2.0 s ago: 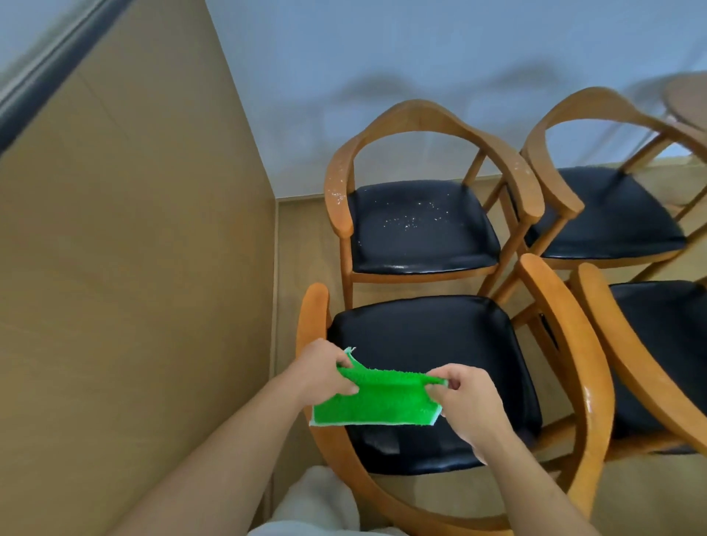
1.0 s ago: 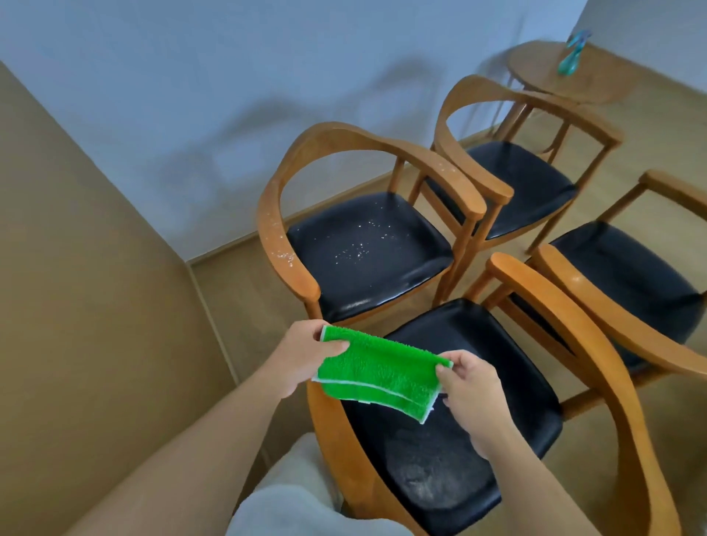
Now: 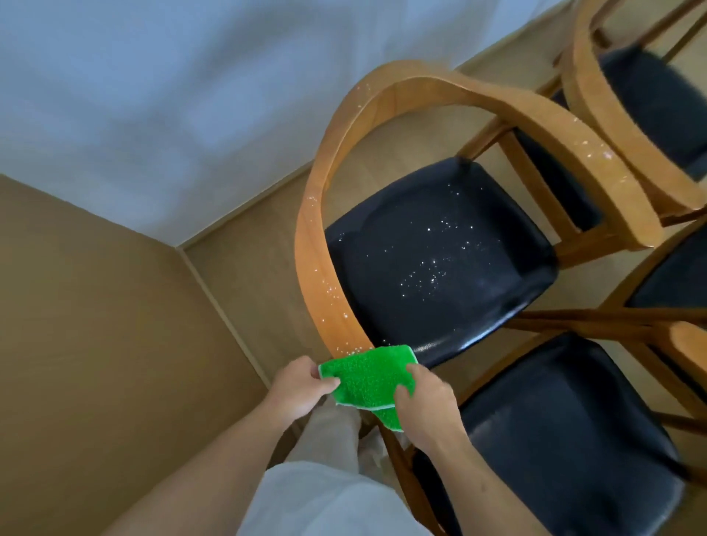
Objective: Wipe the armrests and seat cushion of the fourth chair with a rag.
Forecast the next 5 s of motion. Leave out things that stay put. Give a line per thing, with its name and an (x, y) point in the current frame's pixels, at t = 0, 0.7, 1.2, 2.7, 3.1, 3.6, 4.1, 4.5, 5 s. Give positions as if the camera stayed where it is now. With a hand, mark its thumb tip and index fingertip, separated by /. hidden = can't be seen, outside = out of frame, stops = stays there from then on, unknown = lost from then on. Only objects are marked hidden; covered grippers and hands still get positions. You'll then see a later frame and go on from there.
green cleaning rag: (370, 379) (347, 351) (311, 287) (355, 99) (373, 85) (479, 101) (549, 135) (569, 144) (614, 202)
left hand: (335, 378)/(317, 387) (299, 299)/(288, 305) (263, 255)/(261, 266) (360, 68)/(365, 92) (391, 19)/(396, 36) (428, 104)/(424, 82) (493, 118)/(493, 98) (499, 123)/(495, 106) (500, 126)/(498, 105)
right hand: (402, 382)/(406, 367) (333, 344)/(366, 340) (308, 281)/(342, 270) (365, 103)/(371, 101) (380, 72)/(408, 88) (483, 85)/(519, 93) (552, 125)/(589, 131) (576, 129)/(612, 150) (622, 192)/(656, 220)

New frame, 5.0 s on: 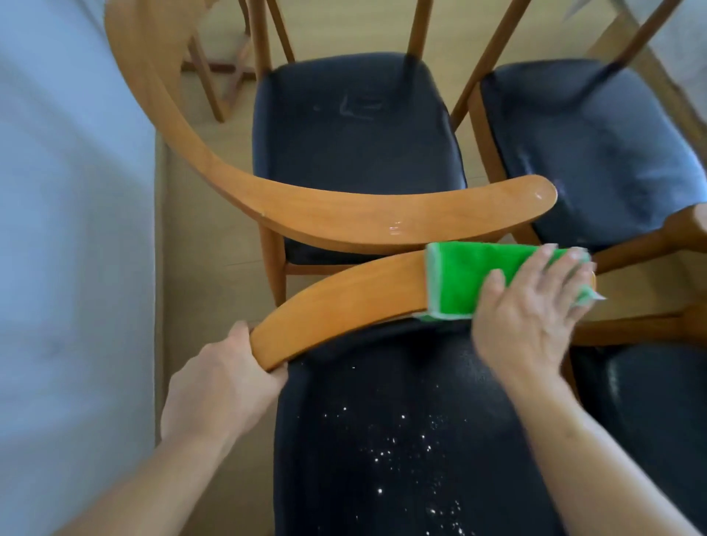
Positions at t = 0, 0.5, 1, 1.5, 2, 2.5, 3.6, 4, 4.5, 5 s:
green cleaning rag: (499, 281) (381, 296) (518, 271) (471, 283) (444, 281) (380, 309) (463, 279) (300, 322) (375, 401) (341, 456)
left hand: (295, 358)/(260, 346) (292, 358)/(256, 348) (289, 354)/(254, 343) (297, 361)/(253, 344) (291, 357)/(254, 335) (298, 355)/(257, 341) (291, 354)/(257, 327) (265, 354)/(257, 352) (294, 363)/(260, 296) (317, 428)/(320, 413)
right hand: (502, 276)/(554, 254) (372, 286)/(415, 244) (526, 264)/(581, 248) (471, 276)/(511, 234) (429, 271)/(472, 236) (371, 315)/(403, 258) (453, 270)/(497, 241) (251, 318)/(246, 295) (374, 394)/(386, 364) (306, 479)/(314, 432)

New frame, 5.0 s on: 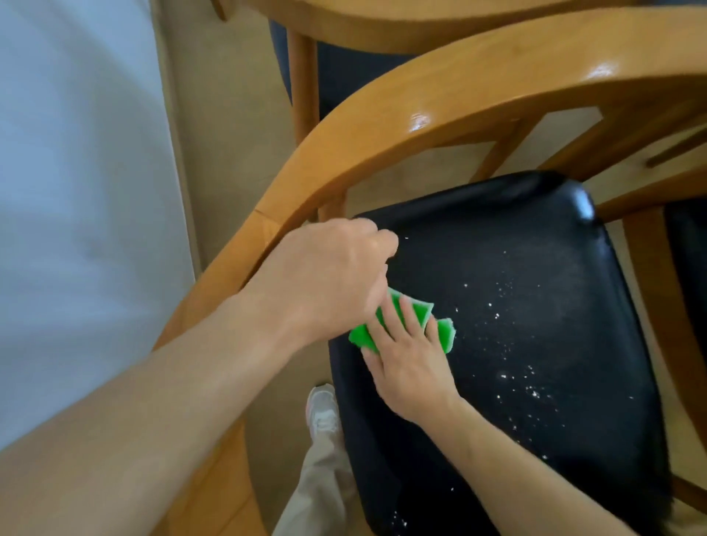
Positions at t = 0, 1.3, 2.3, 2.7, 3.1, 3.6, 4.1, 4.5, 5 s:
green cleaning rag: (402, 325) (473, 212) (382, 235) (353, 273) (473, 214) (411, 244) (484, 225) (449, 267) (560, 273)
left hand: (387, 259)/(387, 251) (389, 390)/(321, 306) (391, 395)/(325, 307) (395, 392)/(339, 313) (392, 398)/(324, 310) (395, 390)/(321, 308) stops
right hand: (367, 345)/(370, 306) (482, 199)/(506, 177) (358, 232)/(370, 194) (341, 285)/(343, 246) (475, 216)/(487, 176) (391, 236)/(422, 201) (450, 215)/(507, 184) (425, 263)/(457, 232) (538, 263)/(571, 233)

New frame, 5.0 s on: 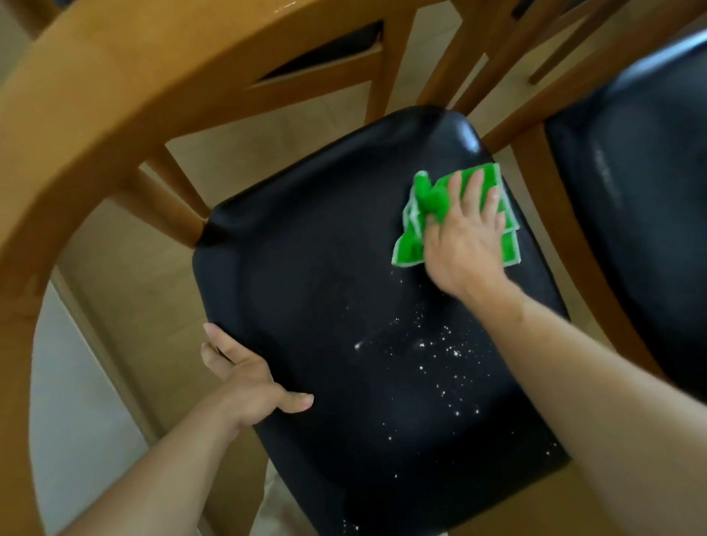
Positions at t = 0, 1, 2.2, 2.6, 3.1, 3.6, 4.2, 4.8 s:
green cleaning rag: (455, 219) (415, 352) (427, 422) (538, 392) (430, 448) (403, 455) (363, 487) (391, 471)
right hand: (431, 214)/(458, 173) (378, 357)/(413, 307) (411, 414)/(458, 372) (537, 389)/(581, 389) (412, 424)/(479, 420) (372, 494)/(374, 423) (353, 535)/(314, 499) (390, 514)/(342, 481)

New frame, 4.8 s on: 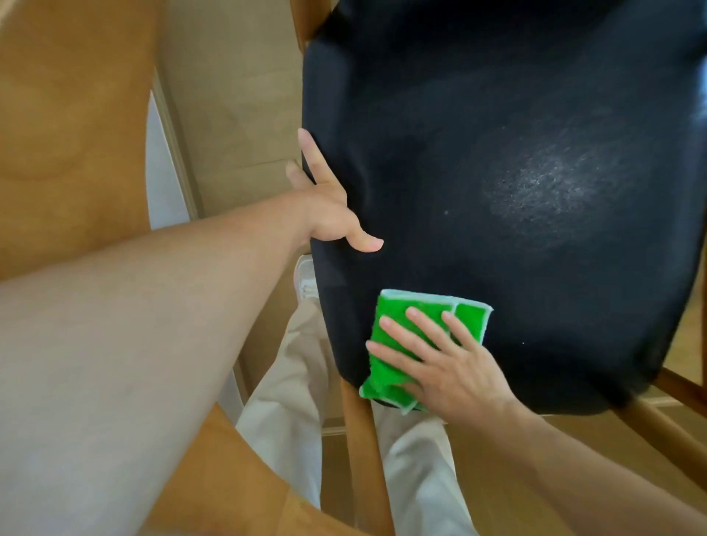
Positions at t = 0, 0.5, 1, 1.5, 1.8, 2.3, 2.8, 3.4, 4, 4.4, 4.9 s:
green cleaning rag: (423, 346) (462, 221) (438, 338) (442, 216) (368, 327) (600, 87) (414, 292) (505, 188) (633, 324) (585, 324) (565, 337)
left hand: (377, 243)/(295, 134) (402, 215)/(298, 134) (403, 199)/(294, 131) (370, 146)/(301, 131) (361, 144)/(301, 134) (377, 151)/(298, 133) (406, 181)/(299, 130) (380, 163)/(298, 128) (509, 273)/(535, 192) (480, 337)/(559, 216) (472, 316)/(556, 218)
right hand: (407, 378)/(376, 334) (409, 229)/(435, 176) (418, 364)/(394, 311) (393, 222)/(414, 169) (355, 371)/(332, 326) (562, 74)/(600, 10) (375, 309)/(385, 253) (451, 203)/(484, 159) (654, 309)/(623, 311) (525, 339)/(571, 298) (592, 329)/(577, 324)

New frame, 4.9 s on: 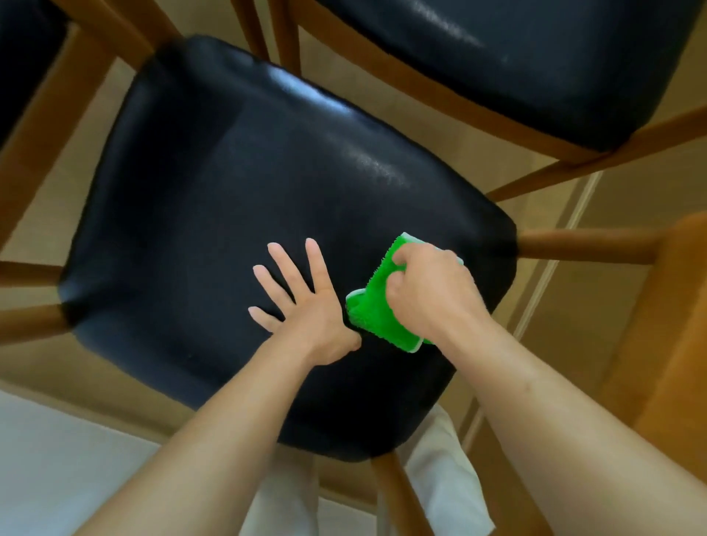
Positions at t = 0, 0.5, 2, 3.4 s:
green cleaning rag: (395, 294) (425, 294) (374, 435) (297, 453)
left hand: (353, 339)/(306, 240) (440, 312)/(451, 256) (390, 468)/(419, 440) (270, 477)/(322, 432)
right hand: (398, 274)/(395, 275) (480, 242)/(475, 236) (573, 399)/(548, 386) (561, 413)/(542, 410)

